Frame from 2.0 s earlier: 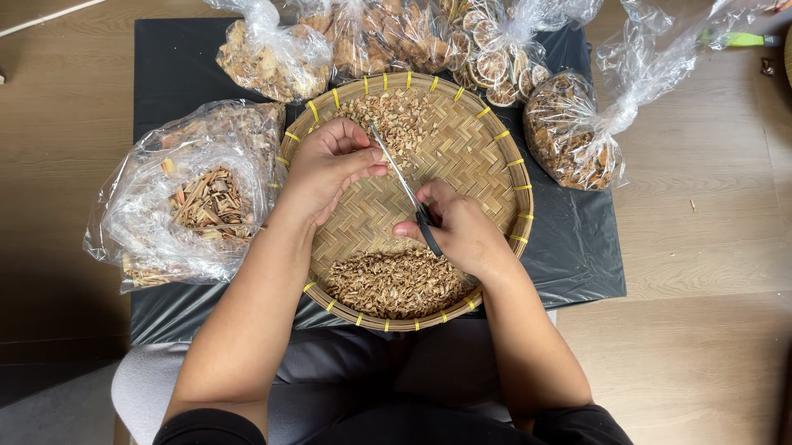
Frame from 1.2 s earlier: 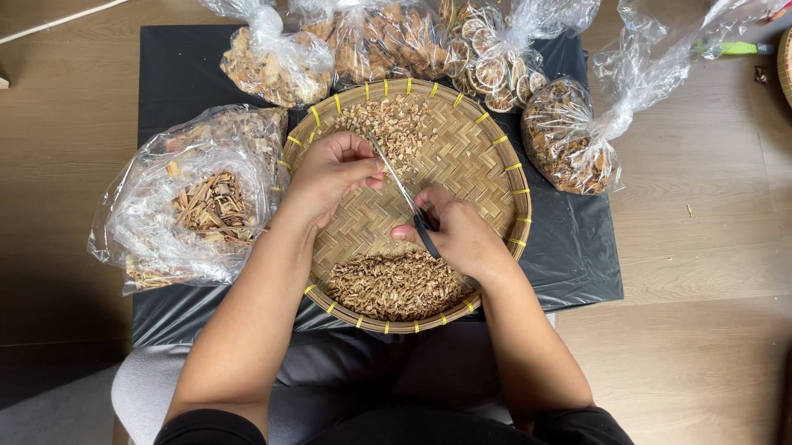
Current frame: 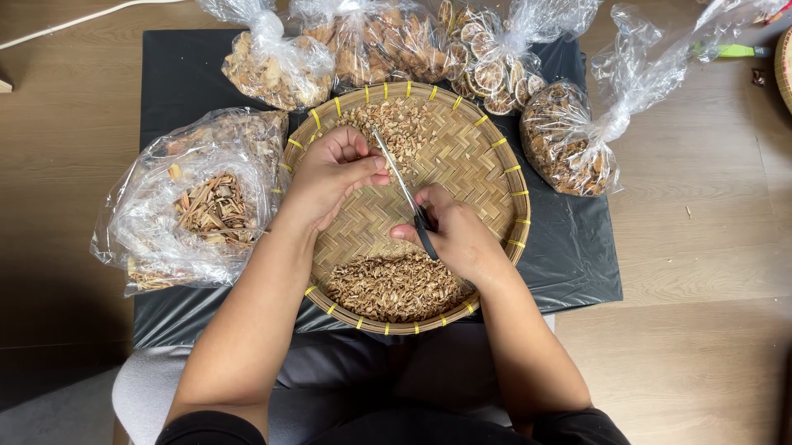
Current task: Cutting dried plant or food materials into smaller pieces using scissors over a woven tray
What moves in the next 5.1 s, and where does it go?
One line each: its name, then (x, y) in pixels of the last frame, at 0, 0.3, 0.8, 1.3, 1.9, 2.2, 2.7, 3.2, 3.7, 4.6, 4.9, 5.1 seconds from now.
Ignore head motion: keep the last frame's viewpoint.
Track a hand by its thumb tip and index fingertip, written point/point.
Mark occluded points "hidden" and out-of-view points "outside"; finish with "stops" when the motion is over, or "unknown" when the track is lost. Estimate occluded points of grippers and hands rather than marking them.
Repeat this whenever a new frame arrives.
small dried root strip: (387, 166) (387, 165) (382, 165) (382, 156) (386, 166) (382, 161) (386, 159) (384, 159) (379, 151) (380, 160) stops
left hand: (381, 162)/(363, 153) (379, 162)/(363, 155) (376, 166)/(362, 157) (375, 154)/(358, 149) (381, 164)/(369, 153) (376, 159)/(363, 149) (381, 158)/(382, 163) (378, 159)/(381, 162) (375, 151)/(381, 155) (377, 162)/(380, 163) (375, 165)/(378, 168) (377, 166)/(377, 169)

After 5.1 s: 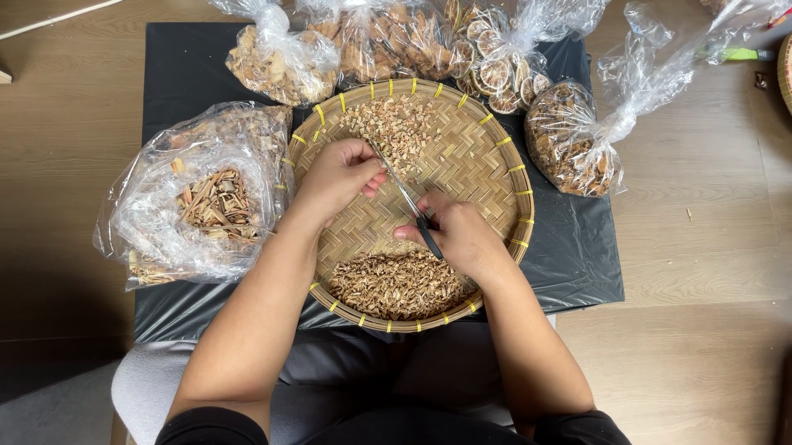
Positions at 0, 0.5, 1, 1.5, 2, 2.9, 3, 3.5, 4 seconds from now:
black-handled scissors: (415, 209) (415, 209) (412, 205) (416, 204) (413, 206) (436, 176) (432, 176) (440, 185) (431, 183)
small dried root strip: (384, 164) (384, 167) (379, 146) (384, 149) (381, 155) hidden hidden hidden hidden
left hand: (380, 164)/(380, 167) (379, 170)/(380, 173) (374, 147)/(379, 153) (376, 150)/(381, 160) (375, 155)/(380, 168) (360, 149)/(376, 130) (368, 150)/(368, 123) (372, 166)/(382, 146) (212, 220)/(215, 206)
right hand: (398, 233)/(420, 216) (398, 232)/(420, 217) (395, 236)/(419, 211) (398, 228)/(420, 208) (396, 226)/(416, 216) (417, 203)/(446, 183) (417, 207)/(444, 187) (431, 227)/(464, 190) (429, 227)/(458, 193)

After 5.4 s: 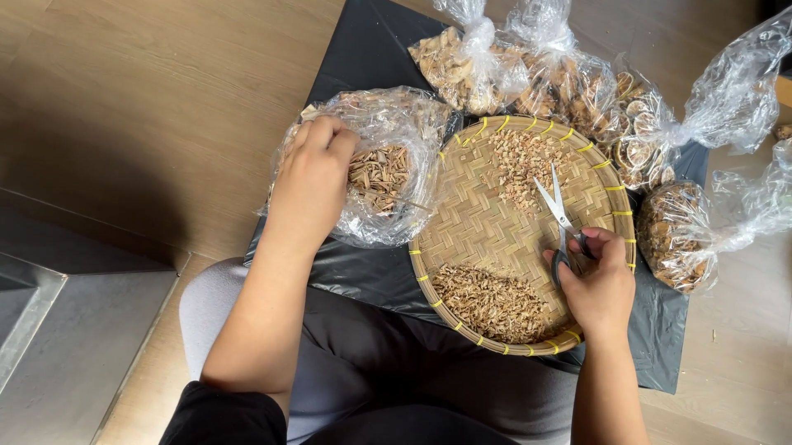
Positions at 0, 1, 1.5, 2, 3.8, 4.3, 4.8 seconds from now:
black-handled scissors: (563, 221) (563, 221) (566, 220) (568, 223) outside (554, 278) (570, 229)
pale dried root stick: hidden hidden hidden (370, 159) (388, 150) (514, 199) (534, 184)
left hand: (346, 154)/(355, 141) (361, 187)/(366, 181) (357, 175)/(362, 169) (357, 173)/(358, 167) (375, 161)/(384, 154) (503, 214)/(528, 176) (525, 189)/(542, 176)
right hand: (546, 258)/(585, 238) (546, 256)/(587, 237) (548, 258)/(588, 240) (550, 260)/(588, 241) outside (532, 302)/(559, 272) (547, 254)/(573, 236)

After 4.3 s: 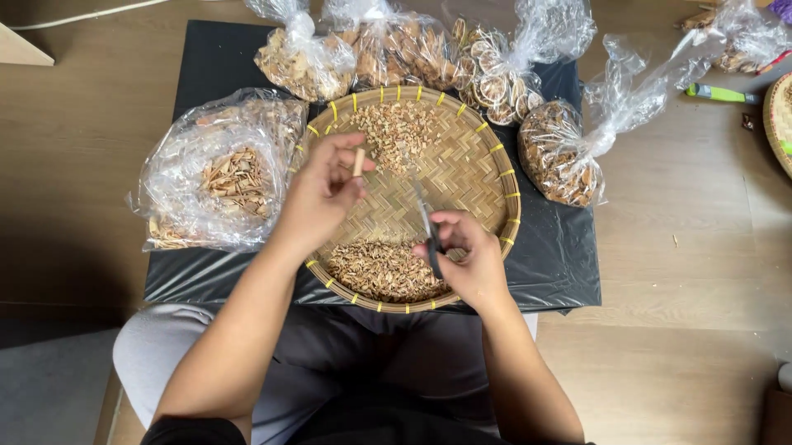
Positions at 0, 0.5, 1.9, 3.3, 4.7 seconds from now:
black-handled scissors: (428, 226) (435, 176) (413, 186) (416, 181) (410, 185)
pale dried root stick: (359, 162) (392, 144) (391, 157) (393, 149) (386, 159)
left hand: (356, 179)/(362, 137) (385, 151)/(397, 135) (383, 158)/(389, 160) (385, 149)/(389, 148) (377, 158)/(380, 162)
right hand: (414, 254)/(432, 219) (417, 206)/(445, 183) (409, 208)/(423, 193) (407, 206)/(428, 190) (409, 198)/(412, 201)

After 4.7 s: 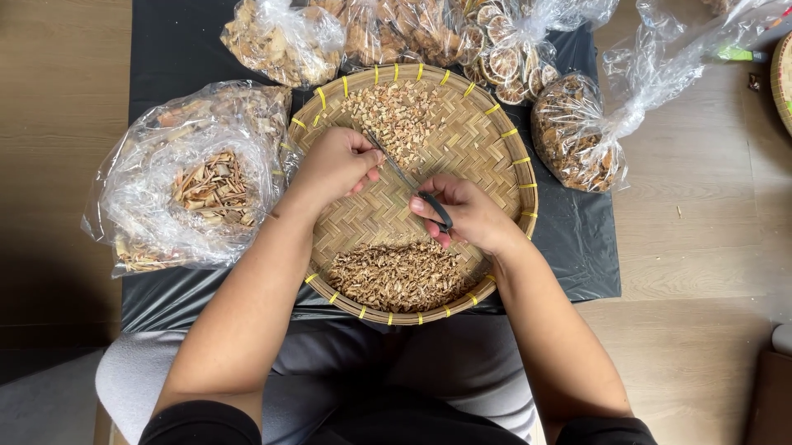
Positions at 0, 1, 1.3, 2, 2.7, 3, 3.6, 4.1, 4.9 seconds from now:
pale dried root stick: (384, 157) (382, 147) (383, 151) (382, 151) (381, 151) (379, 146) (385, 151) (383, 151) (376, 137)
left hand: (373, 157)/(377, 160) (375, 151)/(379, 145) (378, 156)/(378, 149) (376, 155)/(378, 153) (372, 154)/(374, 150) (372, 151)/(372, 147) (379, 155)/(378, 150) (373, 155)/(374, 151) (370, 142)/(374, 137)

